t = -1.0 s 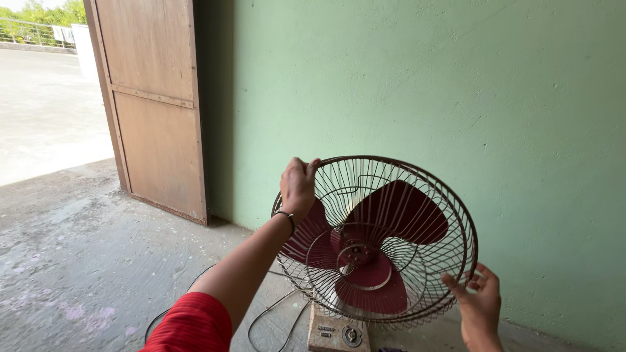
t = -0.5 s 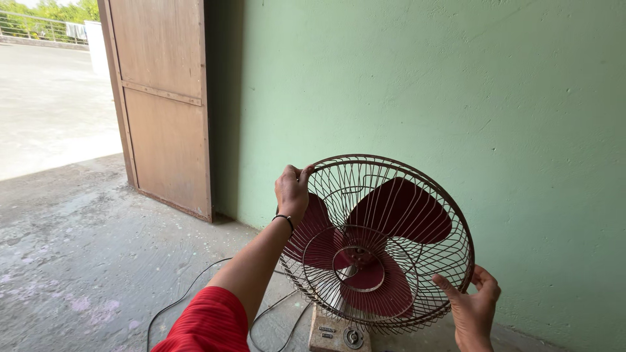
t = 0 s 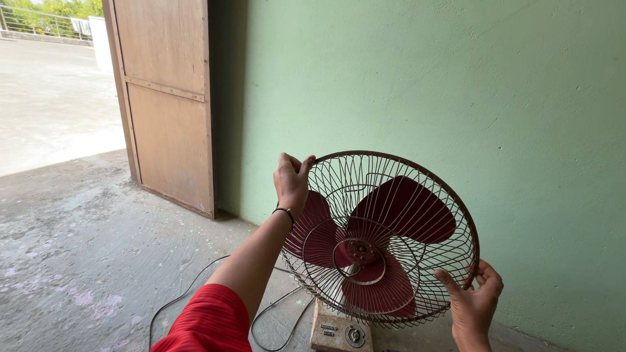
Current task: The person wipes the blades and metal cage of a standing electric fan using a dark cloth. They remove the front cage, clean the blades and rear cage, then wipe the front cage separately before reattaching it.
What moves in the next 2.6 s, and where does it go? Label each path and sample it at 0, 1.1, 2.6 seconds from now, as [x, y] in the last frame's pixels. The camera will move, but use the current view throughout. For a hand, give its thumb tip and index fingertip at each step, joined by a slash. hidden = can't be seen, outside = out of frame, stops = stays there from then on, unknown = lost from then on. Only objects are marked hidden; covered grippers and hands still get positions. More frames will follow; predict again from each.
left hand: [313, 157]/[300, 167] [327, 161]/[320, 162] [332, 164]/[327, 156]
right hand: [439, 270]/[476, 264] [437, 272]/[478, 250] [444, 207]/[447, 209]

